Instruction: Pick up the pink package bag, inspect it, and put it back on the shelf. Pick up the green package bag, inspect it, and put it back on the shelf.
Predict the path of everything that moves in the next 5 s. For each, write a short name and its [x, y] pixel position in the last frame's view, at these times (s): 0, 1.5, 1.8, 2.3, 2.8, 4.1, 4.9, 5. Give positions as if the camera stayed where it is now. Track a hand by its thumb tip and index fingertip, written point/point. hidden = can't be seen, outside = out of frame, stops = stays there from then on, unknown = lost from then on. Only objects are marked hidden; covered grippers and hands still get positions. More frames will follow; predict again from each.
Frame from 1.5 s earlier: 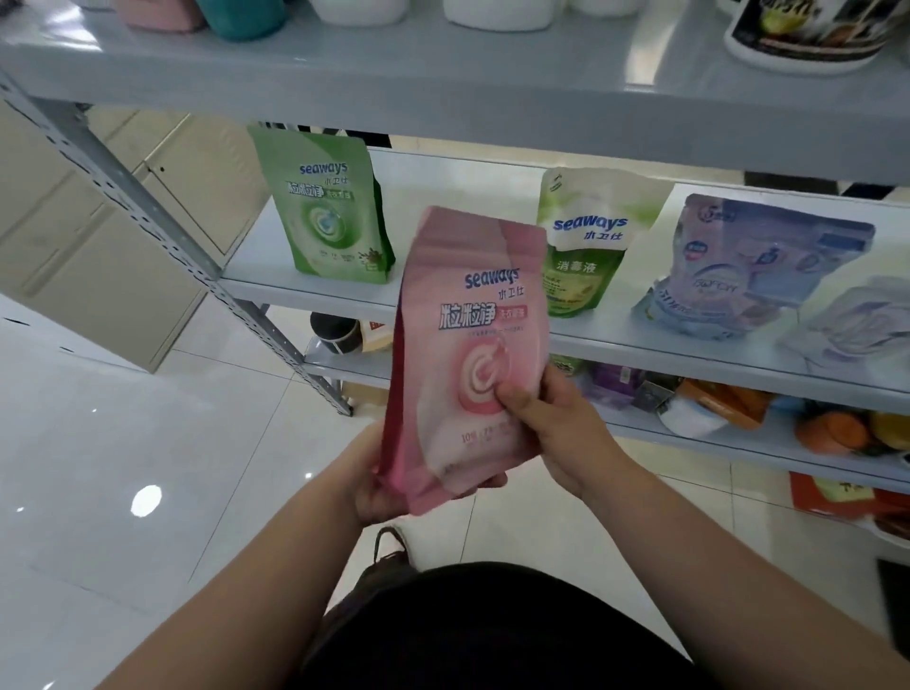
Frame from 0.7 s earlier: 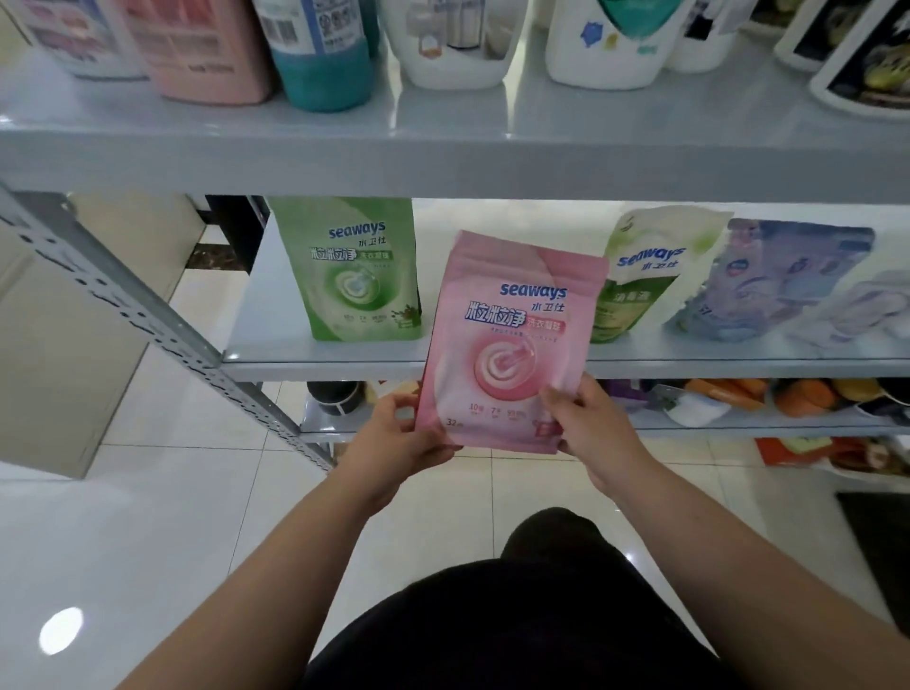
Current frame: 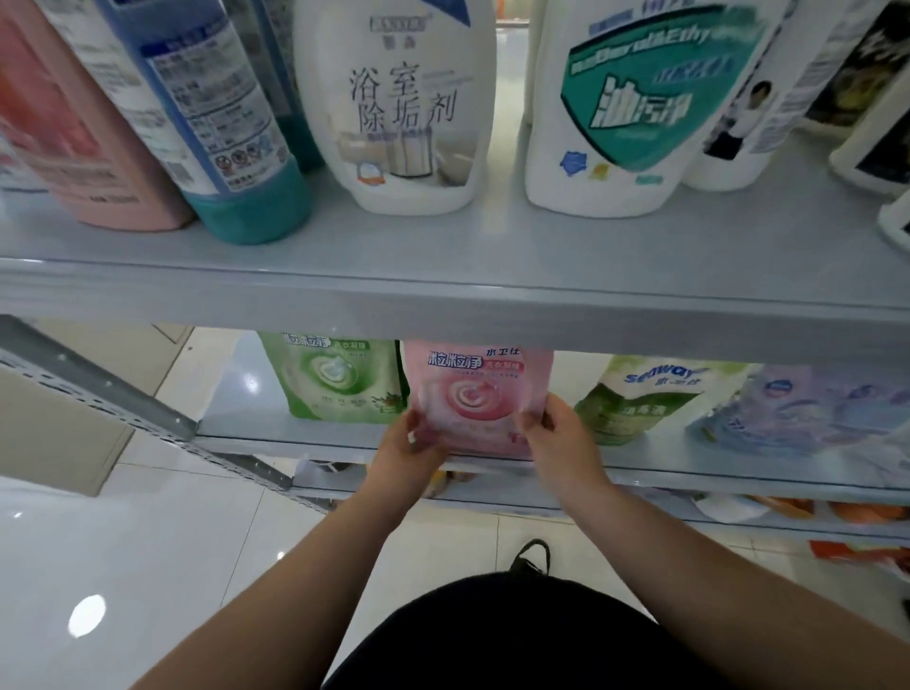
green and white Seaways pouch: [651, 394] [651, 394] [663, 390] [731, 511] [617, 568] outside outside outside
left hand: [445, 448]/[430, 415] [557, 551]/[558, 494] [644, 411]/[614, 377] [692, 469]/[701, 464] [585, 572]/[642, 604] outside outside outside/[858, 689]
right hand: [520, 409]/[517, 410] [607, 595]/[604, 570] [673, 572]/[659, 549] [765, 569]/[718, 506] [737, 631]/[675, 563] outside/[815, 674] outside outside

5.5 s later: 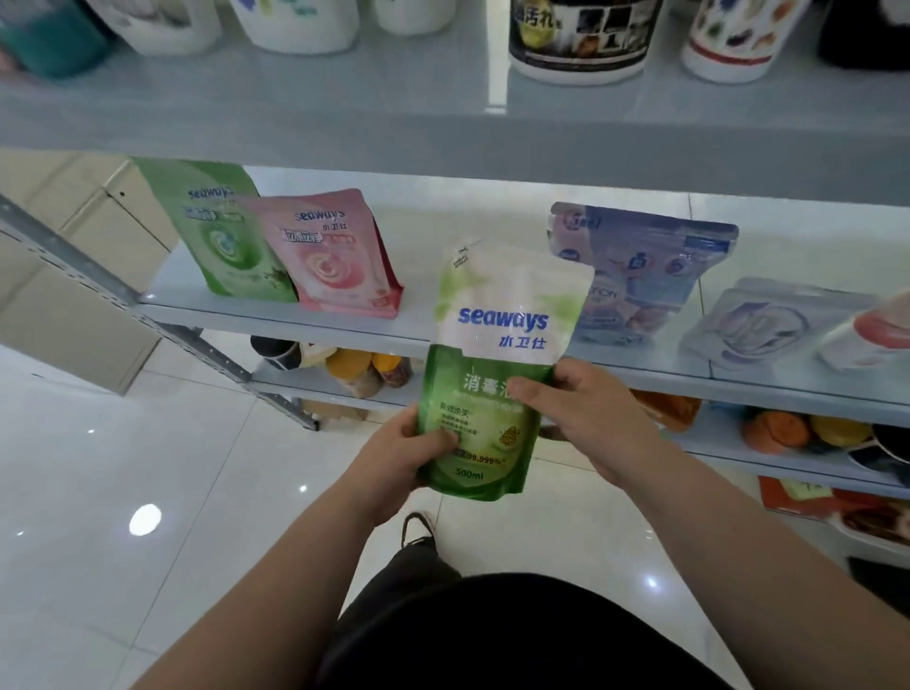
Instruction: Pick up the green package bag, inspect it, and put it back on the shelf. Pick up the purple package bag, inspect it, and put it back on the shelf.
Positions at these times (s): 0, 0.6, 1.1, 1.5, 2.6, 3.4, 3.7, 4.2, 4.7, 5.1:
green and white Seaways pouch: [495, 370] [454, 264] [438, 257] stops
purple laundry pod pouch: [637, 273] [637, 273] [637, 273] [637, 273] [605, 352] [500, 455] [570, 497] [729, 604] [740, 581] [747, 516]
left hand: [454, 444]/[460, 420] [402, 380]/[406, 324] [386, 390]/[405, 334] [401, 380]/[407, 342] [588, 321]/[592, 315] [573, 554]/[572, 571] [478, 481]/[562, 534] [662, 598]/[662, 612] [702, 588]/[737, 610] [735, 563]/[776, 583]
right hand: [508, 379]/[508, 374] [474, 281]/[467, 268] [456, 265]/[447, 251] [459, 322]/[480, 307] [639, 383]/[630, 363] [525, 496]/[529, 467] [587, 564]/[645, 484] [786, 621]/[747, 593] [855, 642]/[809, 627] [796, 606]/[755, 545]

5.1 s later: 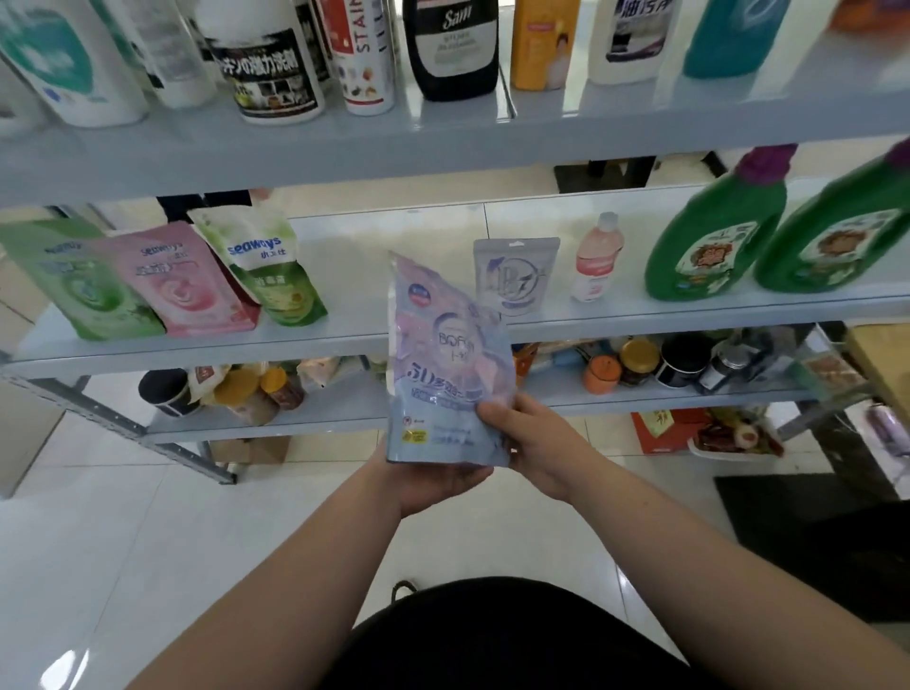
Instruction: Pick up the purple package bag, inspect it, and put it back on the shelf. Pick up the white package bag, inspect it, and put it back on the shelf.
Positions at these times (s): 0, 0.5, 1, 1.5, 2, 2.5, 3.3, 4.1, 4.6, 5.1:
purple laundry pod pouch: [446, 370] [376, 354] [383, 331] [378, 270] [376, 263] stops
small white pouch: [513, 276] [513, 276] [513, 276] [513, 276] [513, 276] [513, 276] [526, 278] [488, 321] [492, 374] [562, 372]
left hand: [447, 403]/[481, 414] [340, 373]/[349, 373] [342, 359]/[342, 352] [355, 317]/[355, 301] [349, 311]/[350, 277] [396, 385]/[402, 367] [503, 255]/[509, 258] [517, 349]/[494, 324] [467, 377]/[483, 378] [551, 399]/[556, 386]
right hand: [469, 410]/[470, 395] [399, 382]/[419, 368] [406, 371]/[413, 364] [416, 294]/[415, 296] [409, 285]/[405, 276] [452, 390]/[454, 386] [570, 336]/[563, 334] [506, 313]/[490, 313] [512, 371]/[504, 375] [620, 360]/[574, 370]

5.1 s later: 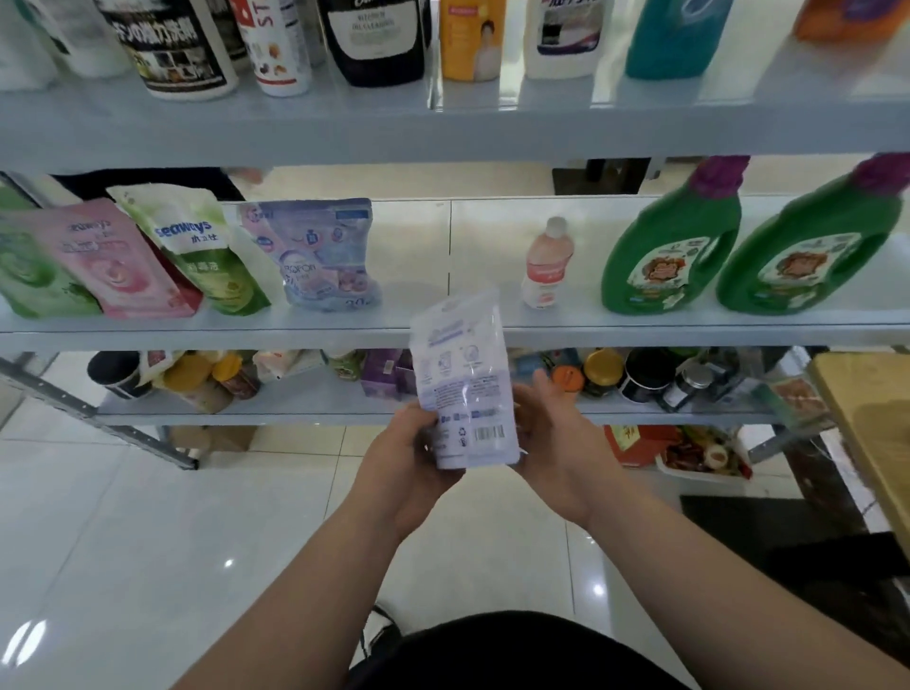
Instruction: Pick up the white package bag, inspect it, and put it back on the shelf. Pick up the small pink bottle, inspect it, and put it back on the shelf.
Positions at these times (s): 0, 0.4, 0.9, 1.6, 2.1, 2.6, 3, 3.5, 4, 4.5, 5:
small white pouch: [466, 381] [522, 432] [463, 392] [417, 351] [439, 267] stops
small pink bottle: [547, 263] [547, 263] [547, 263] [547, 263] [547, 263] [547, 263] [547, 263] [547, 263] [552, 261] [579, 325] [537, 349]
left hand: [445, 409]/[461, 396] [530, 424]/[557, 441] [423, 417]/[439, 401] [375, 355]/[367, 354] [408, 279]/[403, 265] [408, 282]/[411, 257] [410, 347]/[412, 334] [489, 362]/[492, 341] [578, 259]/[542, 239] [578, 285]/[547, 291] [555, 400]/[516, 341]
right hand: [516, 373]/[479, 380] [546, 438]/[542, 432] [500, 402]/[492, 390] [455, 351]/[441, 352] [473, 278]/[465, 266] [473, 277]/[467, 267] [482, 332]/[478, 330] [551, 376]/[549, 372] [617, 344]/[607, 343] [605, 296]/[583, 318] [566, 360]/[534, 330]

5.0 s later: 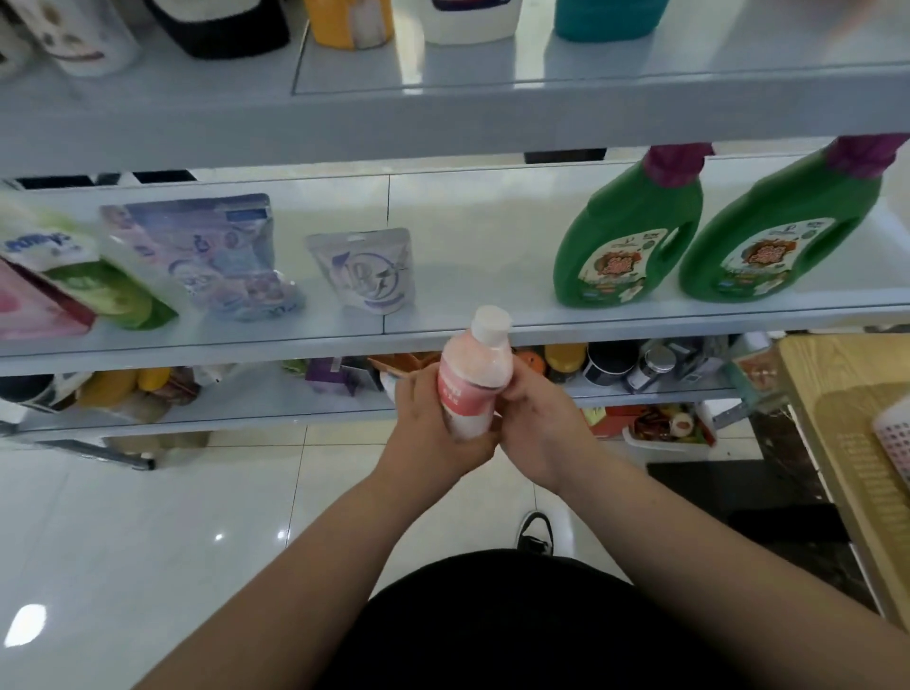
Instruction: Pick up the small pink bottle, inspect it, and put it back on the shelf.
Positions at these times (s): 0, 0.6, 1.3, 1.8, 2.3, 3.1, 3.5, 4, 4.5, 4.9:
small pink bottle: [473, 374] [487, 423] [634, 410] [632, 388] [581, 346] [495, 297] [475, 261] [463, 258] [469, 262] [469, 262]
left hand: [493, 436]/[449, 367] [456, 448]/[489, 443] [635, 414]/[655, 428] [661, 428]/[607, 389] [622, 331]/[579, 319] [468, 315]/[480, 306] [438, 369]/[438, 321] [442, 376]/[440, 319] [460, 376]/[461, 341] [594, 298]/[569, 232]
right hand: [499, 398]/[466, 358] [520, 394]/[516, 395] [667, 333]/[662, 360] [661, 325]/[672, 341] [589, 304]/[579, 289] [483, 277]/[505, 246] [462, 251]/[485, 222] [447, 255]/[472, 229] [508, 329]/[510, 327] [609, 346]/[603, 347]

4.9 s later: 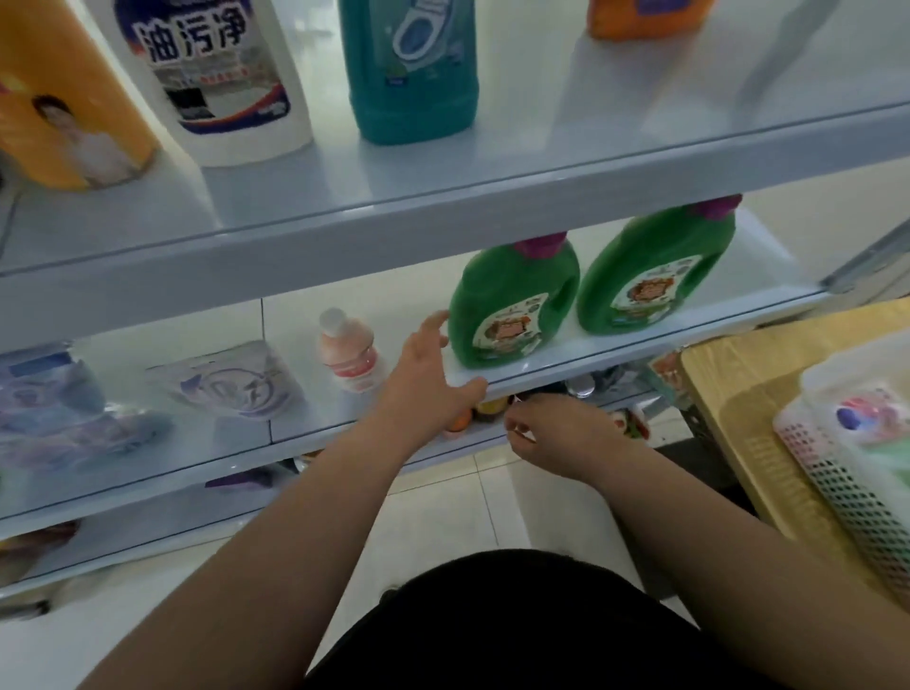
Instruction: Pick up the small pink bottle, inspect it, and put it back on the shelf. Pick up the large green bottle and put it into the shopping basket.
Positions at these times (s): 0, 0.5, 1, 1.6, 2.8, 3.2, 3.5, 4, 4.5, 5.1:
large green detergent bottle: [512, 302] [523, 306] [558, 414] [489, 513] [510, 550] [542, 516] [563, 521] [552, 603] [526, 602] [528, 588]
left hand: [484, 381]/[447, 310] [529, 338]/[478, 276] [534, 388]/[480, 369] [464, 487]/[496, 518] [494, 590]/[483, 517] [575, 543]/[495, 490] [597, 573]/[540, 496] [587, 642]/[545, 549] [557, 643]/[513, 553] [562, 632]/[512, 545]
right hand: [511, 426]/[507, 423] [595, 411]/[588, 410] [608, 398]/[595, 368] [550, 504]/[498, 517] [563, 563]/[557, 480] [604, 512]/[599, 463] [617, 439]/[630, 446] [612, 490]/[624, 486] [627, 547]/[588, 505] [605, 526]/[580, 469]

